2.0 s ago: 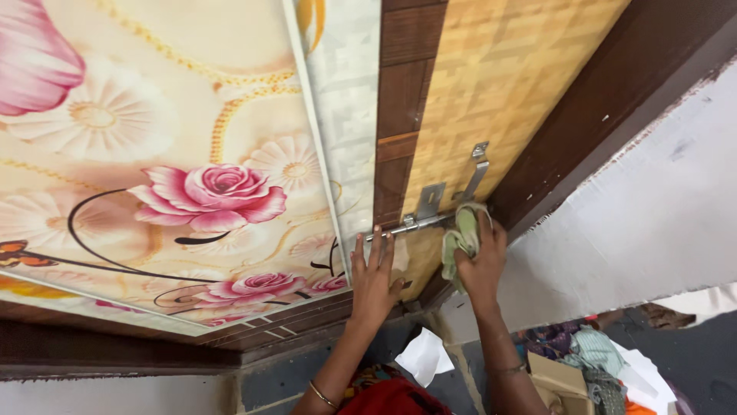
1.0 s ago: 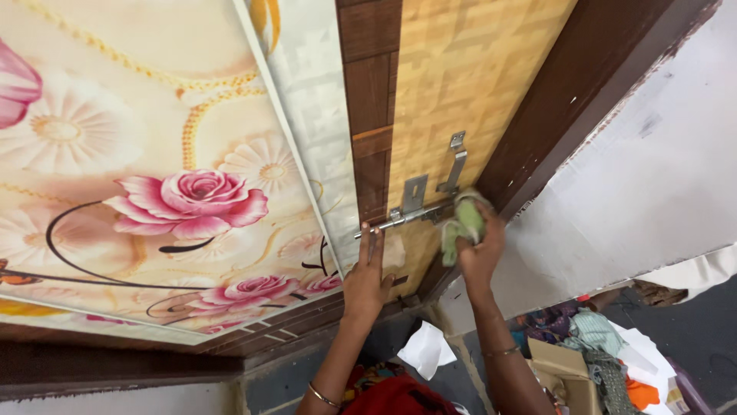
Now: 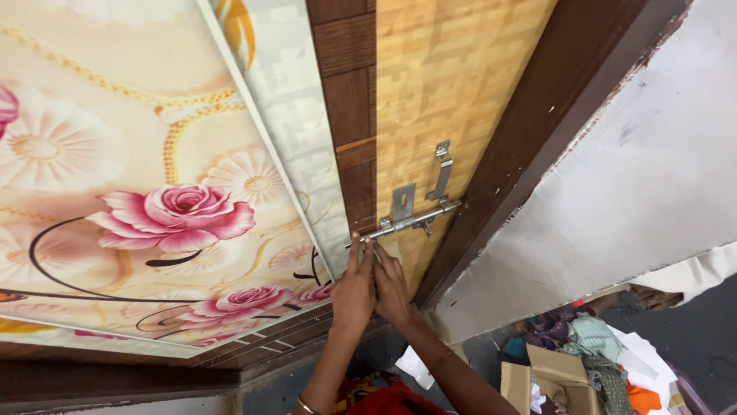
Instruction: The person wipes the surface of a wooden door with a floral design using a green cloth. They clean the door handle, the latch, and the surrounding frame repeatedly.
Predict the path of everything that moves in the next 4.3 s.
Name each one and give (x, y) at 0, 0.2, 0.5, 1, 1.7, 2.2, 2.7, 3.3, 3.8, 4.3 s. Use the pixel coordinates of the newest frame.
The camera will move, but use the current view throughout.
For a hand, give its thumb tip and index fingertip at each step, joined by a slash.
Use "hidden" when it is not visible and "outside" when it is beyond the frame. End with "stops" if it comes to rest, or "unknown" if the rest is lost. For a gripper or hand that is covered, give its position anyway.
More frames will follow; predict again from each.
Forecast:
green cloth: (394, 249) (384, 253) (415, 243) (535, 183) (478, 226) (586, 121) (505, 196) (497, 168) (447, 175) (492, 155)
left hand: (366, 283)/(369, 241) (369, 281)/(368, 242) (372, 280)/(368, 242) (374, 276)/(367, 238) (378, 279)/(368, 239) (379, 279)/(368, 238) (379, 278)/(367, 238) (379, 280)/(366, 238) (378, 284)/(367, 239) (464, 257)/(427, 192)
right hand: (370, 280)/(370, 251) (386, 270)/(390, 236) (416, 251)/(429, 222) (515, 199)/(561, 189) (470, 238)/(491, 222) (537, 126)/(619, 116) (479, 202)/(535, 193) (472, 174)/(526, 150) (431, 176)/(464, 155) (493, 154)/(510, 128)

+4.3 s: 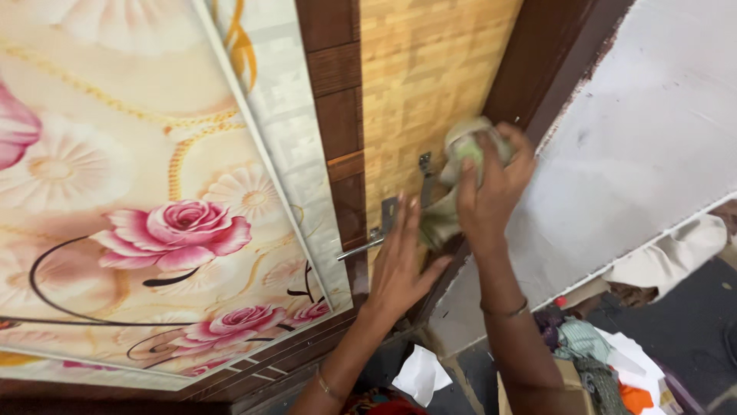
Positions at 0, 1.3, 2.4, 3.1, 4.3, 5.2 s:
green cloth: (466, 161) (481, 216) (460, 236) (511, 200) (486, 211) (440, 185)
left hand: (449, 258)/(410, 199) (458, 244)/(445, 214) (462, 263)/(463, 232) (495, 222)/(461, 179) (472, 228)/(465, 192) (442, 227)/(410, 174)
right hand: (467, 161)/(480, 137) (473, 225)/(482, 219) (458, 269)/(473, 247) (509, 221)/(544, 214) (451, 242)/(482, 208) (437, 186)/(461, 160)

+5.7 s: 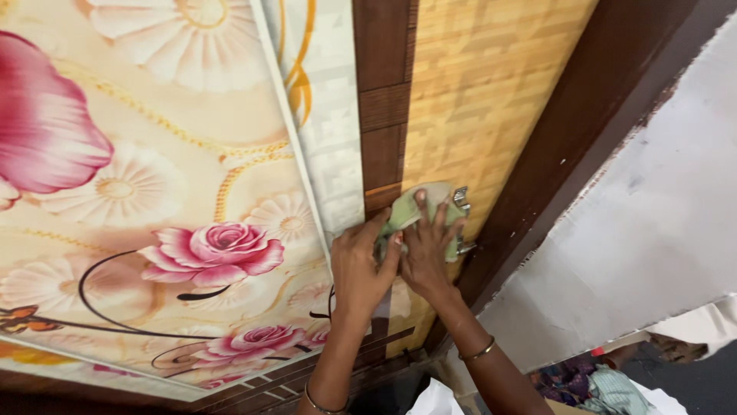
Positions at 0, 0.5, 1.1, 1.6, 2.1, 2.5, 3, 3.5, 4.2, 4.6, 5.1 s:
green cloth: (424, 212) (391, 175) (467, 154) (394, 220) (388, 158) (408, 209) (321, 199) (451, 138) (471, 147) (387, 163) (161, 207)
left hand: (396, 237)/(386, 213) (336, 260)/(264, 232) (337, 260)/(265, 232) (334, 259)/(262, 234) (338, 258)/(265, 231) (337, 261)/(264, 236) (325, 263)/(266, 232) (339, 260)/(249, 242) (336, 260)/(249, 243) (308, 278)/(245, 245) (98, 333)/(73, 315)
right hand: (400, 239)/(404, 223) (372, 193)/(372, 154) (450, 171)/(462, 128) (377, 229)/(381, 217) (365, 186)/(359, 178) (399, 220)/(401, 222) (277, 207)/(287, 207) (440, 151)/(426, 129) (460, 153)/(489, 119) (372, 164)/(396, 129) (128, 219)/(146, 180)

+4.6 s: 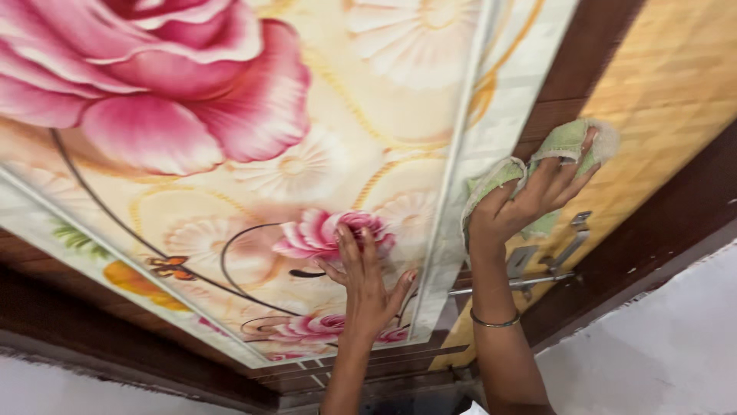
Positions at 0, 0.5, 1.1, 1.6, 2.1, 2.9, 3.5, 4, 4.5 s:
green cloth: (536, 175) (333, 185) (89, 238) (182, 318) (96, 237) (186, 321) (360, 277) (458, 234) (464, 265)
left hand: (413, 273)/(363, 230) (233, 288)/(217, 267) (75, 358)/(98, 326) (21, 386)/(53, 357) (16, 386)/(54, 358) (35, 362)/(59, 340) (257, 284)/(259, 264) (358, 278)/(352, 248) (430, 265)/(406, 224)
right hand: (518, 174)/(555, 141) (301, 191)/(319, 157) (32, 251)/(42, 232) (143, 337)/(153, 327) (56, 243)/(75, 238) (148, 335)/(155, 327) (324, 288)/(334, 271) (429, 250)/(459, 210) (440, 275)/(462, 251)

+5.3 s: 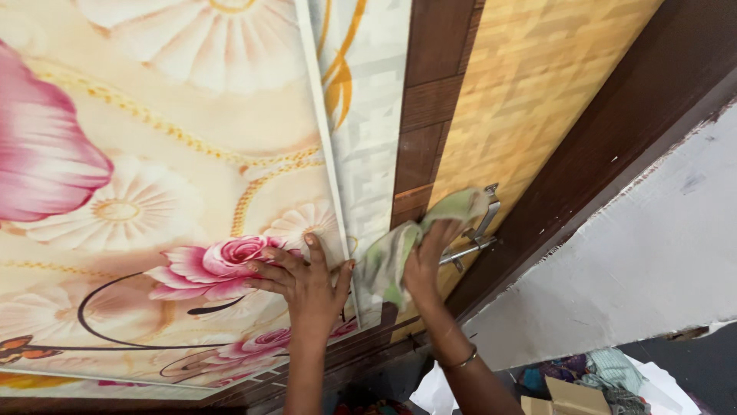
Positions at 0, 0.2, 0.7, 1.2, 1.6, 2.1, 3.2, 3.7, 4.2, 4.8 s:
green cloth: (412, 242) (410, 251) (399, 228) (439, 211) (418, 274) (490, 229) (469, 258) (450, 284) (417, 272) (401, 287)
right hand: (410, 230)/(450, 205) (404, 246)/(437, 221) (379, 235)/(387, 206) (430, 210)/(451, 175) (419, 272)/(417, 275) (506, 223)/(507, 200) (466, 278)/(475, 251) (461, 290)/(459, 271) (408, 290)/(409, 263) (404, 303)/(395, 297)

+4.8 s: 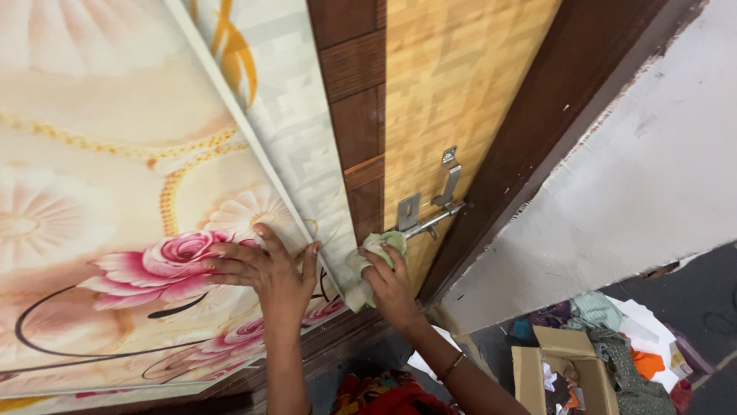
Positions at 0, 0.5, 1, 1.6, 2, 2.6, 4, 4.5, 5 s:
green cloth: (373, 263) (428, 238) (428, 239) (353, 264) (300, 291) (196, 304) outside outside outside
left hand: (316, 245)/(258, 227) (317, 249)/(262, 229) (317, 245)/(262, 225) (349, 311)/(289, 273) (296, 318)/(257, 287) (145, 323)/(126, 343) outside outside outside
right hand: (378, 279)/(367, 274) (440, 243)/(438, 233) (443, 235)/(440, 222) (367, 262)/(363, 237) (327, 278)/(319, 256) (228, 285)/(252, 266) outside outside outside

